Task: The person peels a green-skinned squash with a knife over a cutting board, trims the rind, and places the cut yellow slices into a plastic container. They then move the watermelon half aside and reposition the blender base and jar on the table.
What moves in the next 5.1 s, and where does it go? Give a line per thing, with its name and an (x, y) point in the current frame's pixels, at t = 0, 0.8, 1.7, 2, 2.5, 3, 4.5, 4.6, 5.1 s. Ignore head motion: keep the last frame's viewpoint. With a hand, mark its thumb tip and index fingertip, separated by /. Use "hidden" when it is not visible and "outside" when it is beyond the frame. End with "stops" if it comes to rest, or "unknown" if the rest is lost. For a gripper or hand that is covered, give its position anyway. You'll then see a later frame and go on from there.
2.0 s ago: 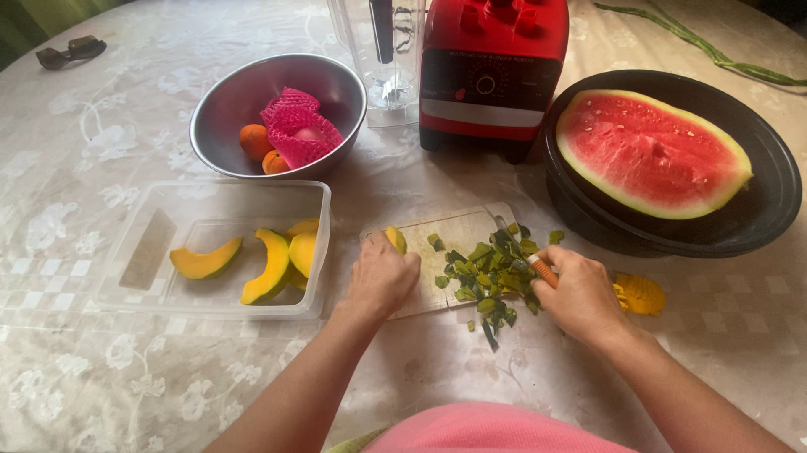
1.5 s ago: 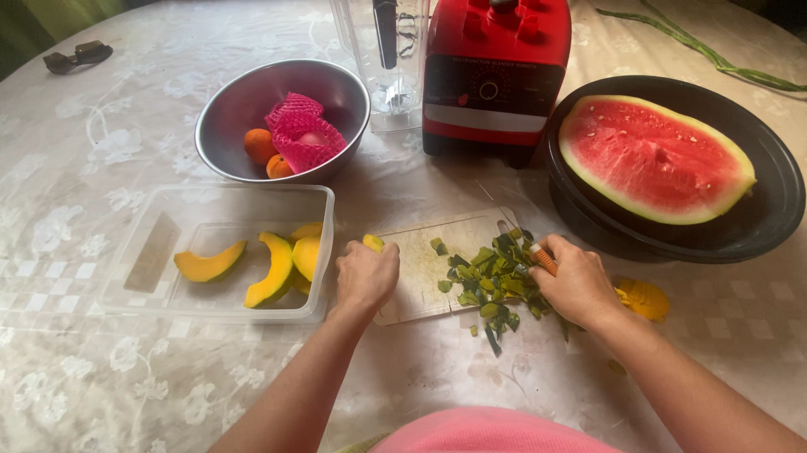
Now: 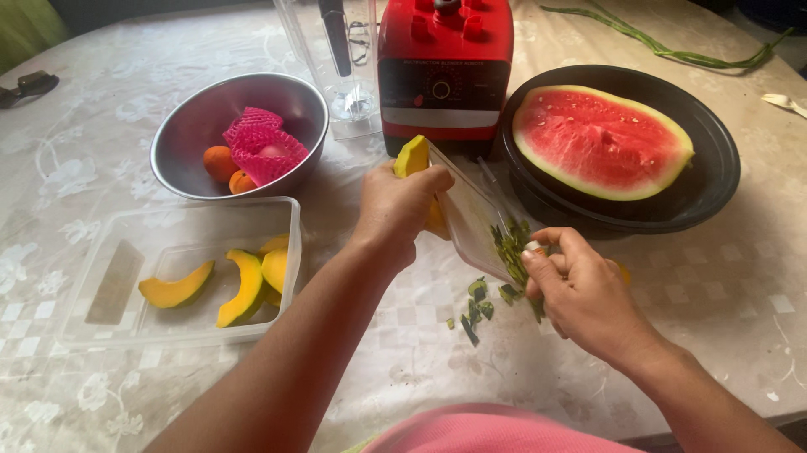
white cutting board: (469, 216) (455, 200) (396, 189) (365, 187) (365, 198) (408, 249) (438, 277) stops
orange-handled knife: (520, 229) (507, 261) (511, 282) (487, 314) (484, 327) (536, 275) (475, 255) (471, 251) (464, 253)
yellow squash slice: (416, 174) (397, 156) (330, 140) (291, 147) (289, 162) (312, 231) (371, 271) (381, 269) (390, 261)
pile of green squash peels: (512, 257) (521, 254) (520, 256) (513, 264) (513, 264) (518, 263) (534, 242) stops
left hand: (446, 177)/(429, 168) (423, 153)/(410, 146) (356, 147)/(345, 136) (322, 149)/(312, 138) (321, 162)/(311, 150) (336, 222)/(333, 220) (378, 266)/(364, 253) (393, 261)/(377, 248) (400, 246)/(378, 228)
right hand: (523, 251)/(528, 245) (514, 288)/(515, 282) (522, 304)/(526, 314) (503, 336)/(509, 330) (505, 347)/(511, 343) (547, 295)/(558, 296) (475, 273)/(484, 254) stops

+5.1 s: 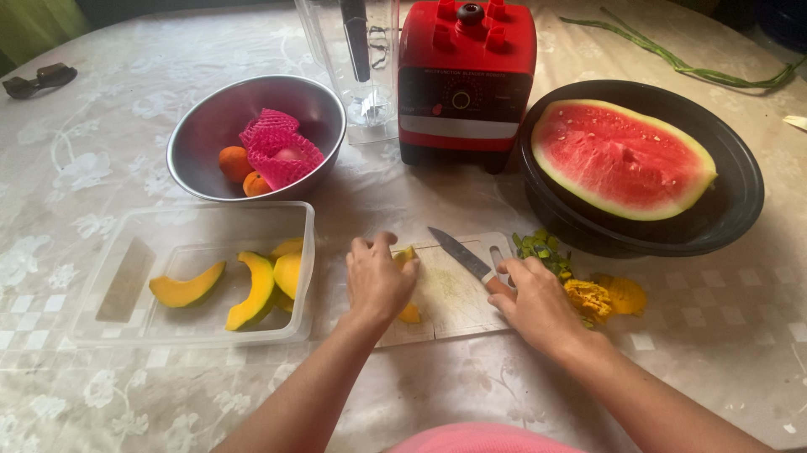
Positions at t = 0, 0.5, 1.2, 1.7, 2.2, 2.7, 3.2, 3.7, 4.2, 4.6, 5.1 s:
orange-handled knife: (482, 273) (509, 279) stops
yellow squash slice: (407, 279) (440, 283) stops
watermelon half: (622, 157) (622, 157) (622, 157) (622, 157) (627, 151) (625, 155) (641, 142) (630, 129) (526, 171) (510, 185) (562, 167)
black plastic basin: (642, 171) (642, 171) (642, 171) (642, 171) (642, 171) (642, 171) (642, 171) (642, 171) (642, 171) (642, 171) (673, 133)
left hand: (416, 263)/(394, 243) (495, 186)/(486, 184) (547, 151)/(542, 148) (609, 110)/(556, 131) (605, 104)/(551, 134) (587, 97)/(552, 132) (587, 89)/(544, 136) (557, 64)/(504, 117) (447, 105)/(449, 136) (428, 135)/(435, 165) (486, 128)/(484, 160)
right hand: (490, 299)/(500, 271) (526, 218)/(525, 216) (628, 151)/(634, 147) (692, 124)/(721, 128) (698, 126)/(687, 153) (712, 121)/(684, 144) (745, 92)/(720, 121) (752, 58)/(694, 86) (631, 105)/(603, 137) (609, 116)/(586, 141) (654, 94)/(633, 122)

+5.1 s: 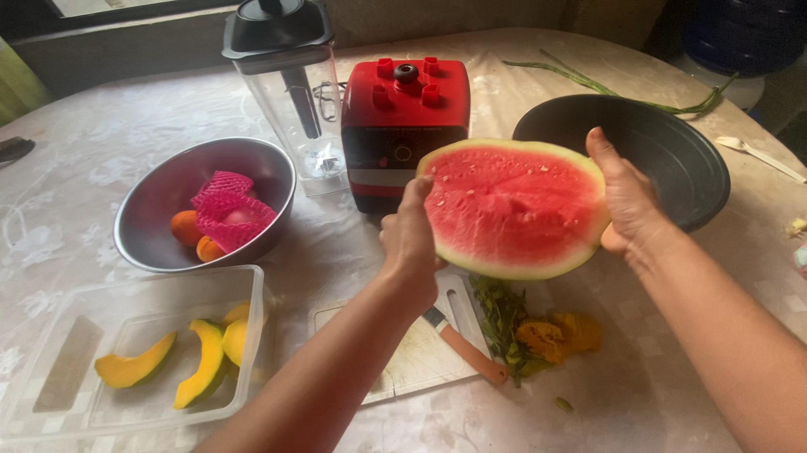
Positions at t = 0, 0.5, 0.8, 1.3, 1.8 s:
watermelon half: (513, 208) (555, 170) (558, 193) (558, 193) (544, 192)
black plastic basin: (624, 164) (649, 136) (659, 132) stops
left hand: (428, 178)/(437, 204) (467, 151)/(442, 189) (476, 170)/(454, 205) (481, 174)/(489, 183) (471, 170)/(476, 199)
right hand: (593, 133)/(582, 156) (638, 131)/(621, 153) (637, 163)/(621, 187) (640, 174)/(622, 192) (623, 180)/(646, 196)

